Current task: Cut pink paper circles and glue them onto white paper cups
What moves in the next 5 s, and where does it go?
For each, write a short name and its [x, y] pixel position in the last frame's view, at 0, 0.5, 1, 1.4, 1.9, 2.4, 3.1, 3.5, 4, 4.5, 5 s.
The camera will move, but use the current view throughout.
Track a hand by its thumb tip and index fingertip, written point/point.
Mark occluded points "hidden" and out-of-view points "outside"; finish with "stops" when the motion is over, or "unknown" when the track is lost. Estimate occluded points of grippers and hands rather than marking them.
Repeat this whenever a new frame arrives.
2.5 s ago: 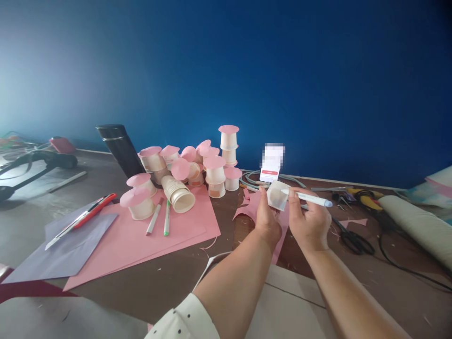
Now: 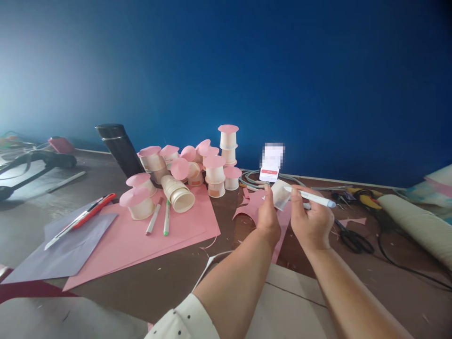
white marker with light blue end: [311, 197] [311, 197] [310, 197] [310, 196] [311, 197] [316, 197] [315, 196] [311, 196] [309, 196] [323, 198] [314, 199]
right hand: [294, 191]/[291, 188] [294, 191]/[292, 188] [294, 191]/[292, 189] [294, 191]/[292, 189] [295, 191]/[293, 188] [299, 191]/[296, 186] [298, 191]/[295, 187] [295, 191]/[293, 188] [293, 191]/[291, 189] [309, 188]/[308, 181] [305, 185]/[300, 185]

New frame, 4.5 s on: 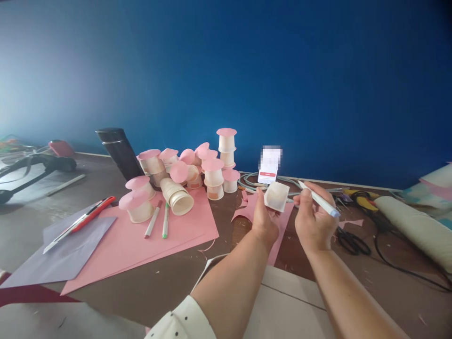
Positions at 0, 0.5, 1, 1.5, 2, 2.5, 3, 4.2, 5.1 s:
white marker with light blue end: [319, 200] [310, 201] [310, 204] [315, 200] [309, 199] [309, 199] [308, 199] stops
left hand: [258, 187]/[273, 186] [268, 187]/[285, 187] [299, 200]/[293, 190] [275, 195]/[271, 191] stops
right hand: [304, 191]/[304, 183] [301, 187]/[297, 188] [301, 189]/[292, 188] [304, 190]/[303, 182] [296, 193]/[293, 190] [296, 193]/[292, 190] [295, 193]/[292, 190] stops

